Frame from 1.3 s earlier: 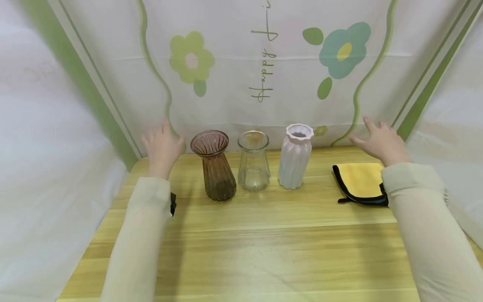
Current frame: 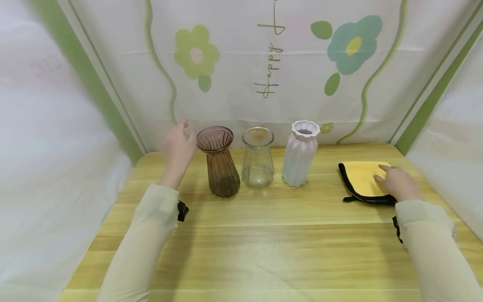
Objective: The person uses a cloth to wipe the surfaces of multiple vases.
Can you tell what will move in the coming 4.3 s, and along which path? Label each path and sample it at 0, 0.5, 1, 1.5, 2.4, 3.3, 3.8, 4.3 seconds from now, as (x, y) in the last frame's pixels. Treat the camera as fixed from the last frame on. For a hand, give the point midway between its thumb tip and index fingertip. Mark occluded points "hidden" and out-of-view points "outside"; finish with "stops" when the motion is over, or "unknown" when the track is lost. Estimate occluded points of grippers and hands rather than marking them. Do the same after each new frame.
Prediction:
yellow cloth with black trim: (365, 182) (370, 181) (371, 180) (371, 180) (374, 177) (365, 154) (369, 137) (349, 126)
left hand: (188, 120) (197, 122) (209, 126) (217, 130) unknown
right hand: (381, 172) (367, 178) (366, 178) (366, 176) (373, 174) (376, 148) (380, 130) (358, 120)

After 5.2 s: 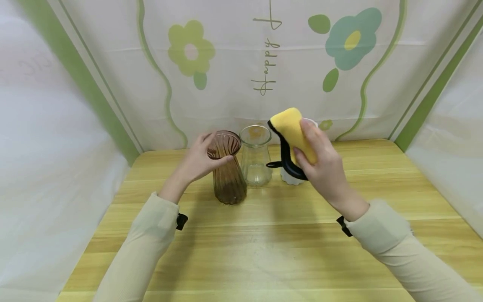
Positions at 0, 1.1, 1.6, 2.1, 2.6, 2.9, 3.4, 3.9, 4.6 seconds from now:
brown ribbed glass vase: (227, 170) (233, 175) (236, 177) stops
yellow cloth with black trim: (291, 143) (259, 180) (258, 184) (253, 188) (257, 195) (262, 200) (259, 189) (257, 189) (263, 196)
left hand: (223, 143) (230, 149) (235, 151) stops
right hand: (299, 136) (262, 176) (255, 180) (250, 181) (254, 187) (258, 190) (255, 177) (252, 177) (257, 182)

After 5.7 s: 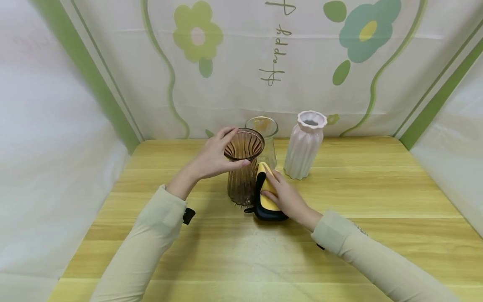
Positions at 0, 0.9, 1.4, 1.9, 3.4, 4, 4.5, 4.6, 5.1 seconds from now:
yellow cloth with black trim: (267, 191) (265, 178) (265, 183) (267, 186) (264, 179) (270, 191) (265, 182) (264, 177) (267, 186)
right hand: (262, 179) (262, 159) (260, 168) (262, 173) (260, 163) (261, 177) (260, 167) (260, 161) (259, 172)

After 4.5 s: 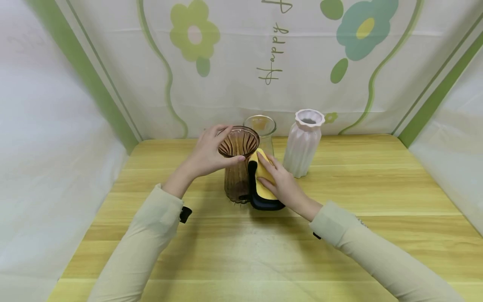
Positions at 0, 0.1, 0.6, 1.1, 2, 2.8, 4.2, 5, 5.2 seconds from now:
yellow cloth with black trim: (263, 181) (262, 176) (265, 185) (266, 188) (266, 192) (259, 178) (260, 184) (259, 181) (258, 180)
right hand: (258, 166) (258, 160) (257, 171) (259, 174) (258, 178) (256, 159) (255, 170) (255, 165) (253, 164)

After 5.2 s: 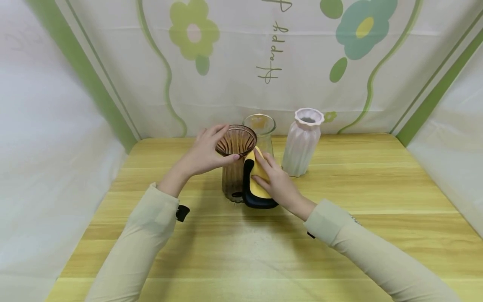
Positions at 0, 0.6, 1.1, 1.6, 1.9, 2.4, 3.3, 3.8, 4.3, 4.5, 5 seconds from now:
yellow cloth with black trim: (257, 179) (264, 191) (256, 178) (263, 190) (261, 186) (256, 179) (257, 181) (258, 183) (260, 186) (256, 179) (257, 184)
right hand: (253, 163) (256, 177) (252, 162) (255, 176) (255, 172) (251, 163) (252, 166) (252, 169) (253, 172) (251, 164) (251, 170)

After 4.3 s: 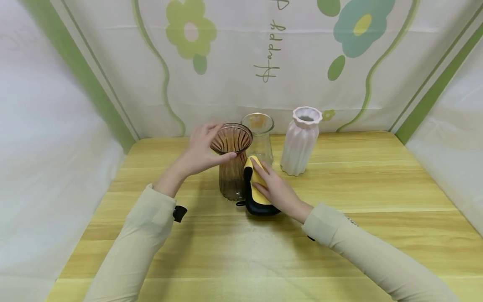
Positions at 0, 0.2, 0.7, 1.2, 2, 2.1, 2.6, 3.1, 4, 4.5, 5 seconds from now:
yellow cloth with black trim: (259, 185) (254, 179) (256, 183) (258, 187) (257, 184) (259, 187) (253, 178) (253, 179) (252, 175) (257, 184) (254, 181)
right hand: (252, 171) (249, 163) (250, 169) (251, 173) (250, 170) (251, 174) (249, 164) (248, 165) (247, 160) (249, 171) (249, 166)

